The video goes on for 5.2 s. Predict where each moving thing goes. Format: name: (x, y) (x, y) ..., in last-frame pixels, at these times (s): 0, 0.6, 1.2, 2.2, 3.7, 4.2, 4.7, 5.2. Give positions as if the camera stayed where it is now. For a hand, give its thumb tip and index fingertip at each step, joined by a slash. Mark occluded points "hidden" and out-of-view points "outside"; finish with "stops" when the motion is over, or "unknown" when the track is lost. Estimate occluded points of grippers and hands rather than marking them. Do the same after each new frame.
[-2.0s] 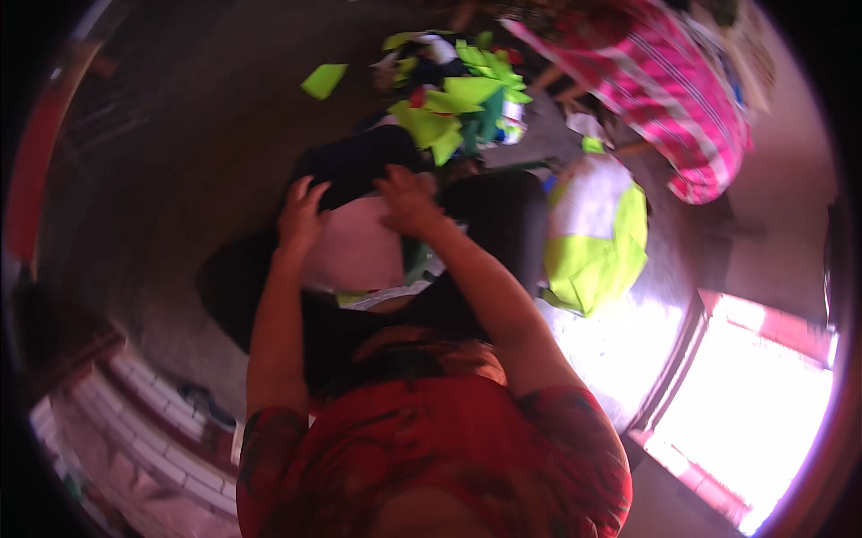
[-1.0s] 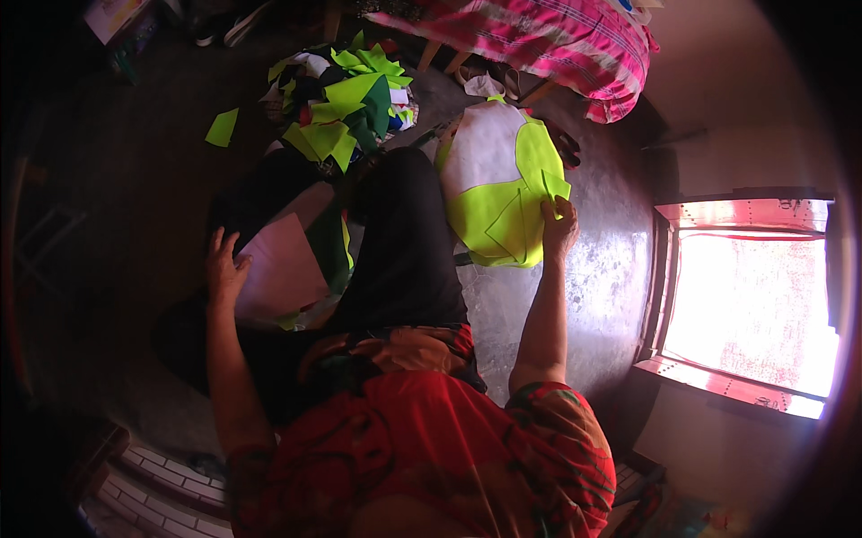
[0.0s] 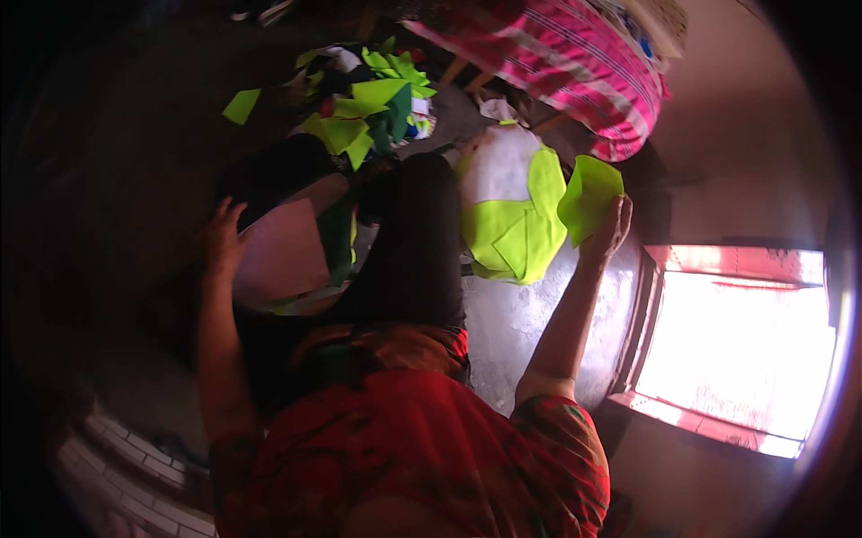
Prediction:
neon green fabric piece: (589, 198) (336, 211) (326, 207) (319, 217) stops
large rounded neon green fabric piece: (545, 182) (545, 182) (545, 182) (545, 182) (545, 182) (549, 175) (553, 153) (301, 203)
left hand: (248, 231)/(242, 204) (318, 232)/(324, 206) (316, 236)/(315, 215) (314, 250)/(318, 247) (307, 254)/(311, 240) (306, 254)/(310, 241) (309, 248)/(311, 235) (309, 235)/(328, 218)
right hand: (621, 198)/(612, 189) (344, 174)/(338, 181) (342, 189)/(333, 169) (335, 197)/(322, 195) (521, 193)/(538, 184) (535, 191)/(540, 189) (593, 154)/(585, 146) (365, 160)/(344, 150)

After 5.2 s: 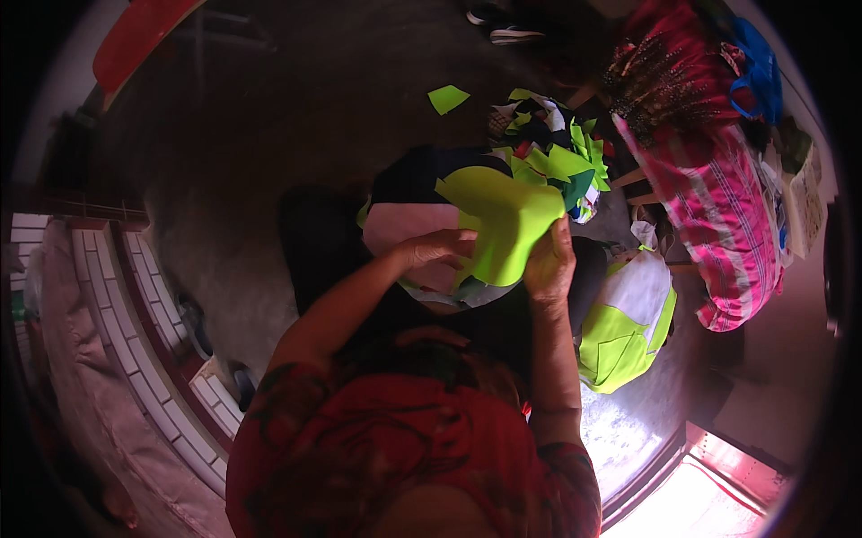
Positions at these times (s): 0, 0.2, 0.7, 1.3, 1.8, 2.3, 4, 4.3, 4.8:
large rounded neon green fabric piece: (501, 218) (490, 211) (448, 180) (435, 177) (426, 191) stops
small neon green fabric piece: hidden hidden hidden hidden hidden (666, 312) (672, 306) (670, 303) (673, 267)
left hand: (474, 245)/(489, 241) (469, 221)/(487, 215) (415, 178)/(407, 157) (403, 185)/(395, 151) (382, 195)/(380, 161) (384, 193)/(390, 171) (407, 217)/(417, 187) stops
right hand: (561, 217)/(549, 199) (537, 204)/(525, 191) (493, 185)/(491, 180) (470, 206)/(479, 166) (454, 224)/(454, 189) (449, 224)/(456, 190) (657, 321)/(667, 321) (660, 323)/(660, 328) (702, 261)/(697, 262)

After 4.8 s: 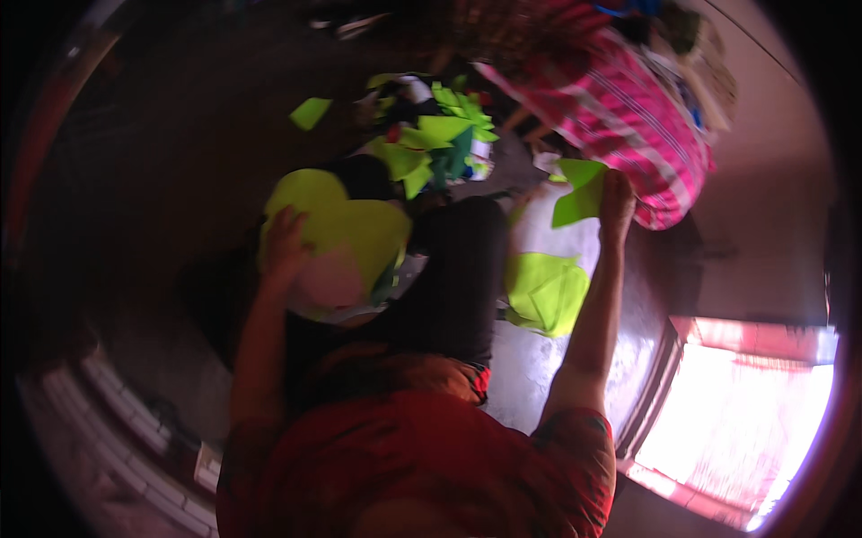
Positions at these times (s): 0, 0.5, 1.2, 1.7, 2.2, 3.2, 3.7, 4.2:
small neon green fabric piece: (579, 192) (368, 162) (339, 181) (374, 205) (362, 208) (360, 183) stops
right hand: (611, 174)/(607, 176) (402, 136)/(391, 141) (365, 185)/(347, 161) (392, 193)/(396, 159) (368, 190)/(362, 172) (374, 167)/(375, 156) (348, 218)/(345, 187) (357, 209)/(356, 171)

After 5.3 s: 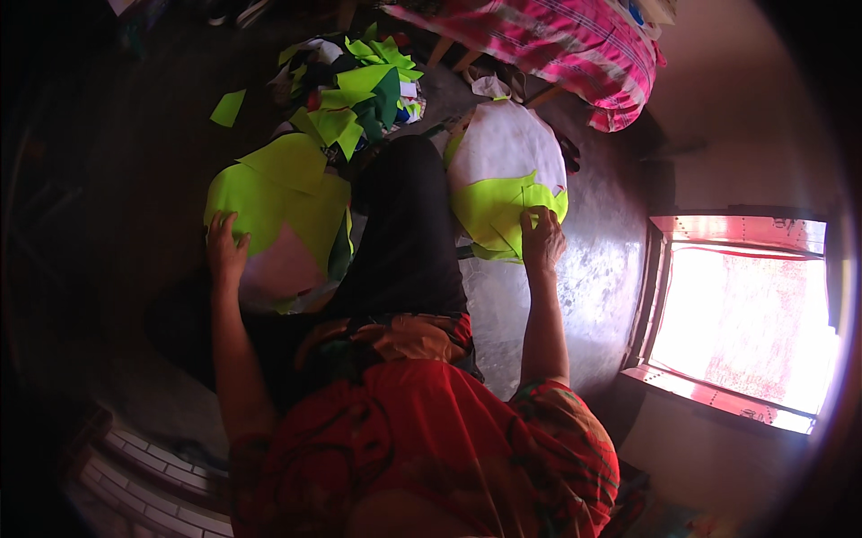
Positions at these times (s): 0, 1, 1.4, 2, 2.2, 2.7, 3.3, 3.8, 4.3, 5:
neon green fabric piece: (541, 204) (569, 179) (327, 206) (266, 259) (268, 264) stops
left hand: (244, 237)/(233, 214) (240, 232)/(227, 211) (248, 230)/(247, 207) (260, 252)/(252, 223) (257, 266)/(250, 234) (258, 264)/(253, 249) (241, 273)/(237, 253) (231, 264)/(222, 248) (225, 250)/(219, 240) (258, 262)/(247, 251)
right hand: (526, 214)/(532, 217) (605, 182)/(595, 166) (377, 158)/(354, 157) (293, 251)/(288, 236) (305, 265)/(293, 245) (312, 269)/(306, 256) (299, 258)/(316, 269) (297, 275)/(313, 286) (281, 261)/(287, 270) (293, 243)/(283, 230)

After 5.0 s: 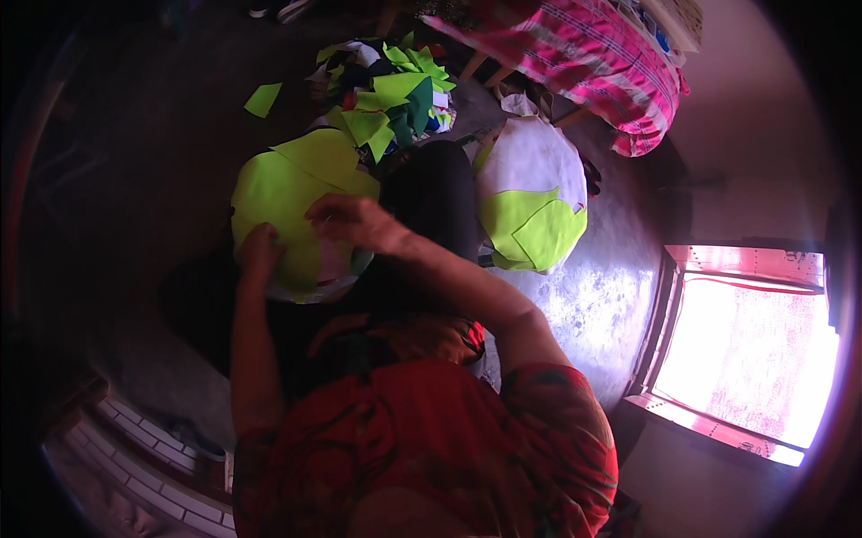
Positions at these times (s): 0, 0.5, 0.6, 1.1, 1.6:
neon green fabric piece: (547, 231) (547, 231) (550, 225) (563, 220) (496, 162)
right hand: (321, 231)/(312, 218) (521, 245)/(539, 232) (517, 247)/(533, 237) (555, 242)/(559, 234) (573, 137)/(557, 126)

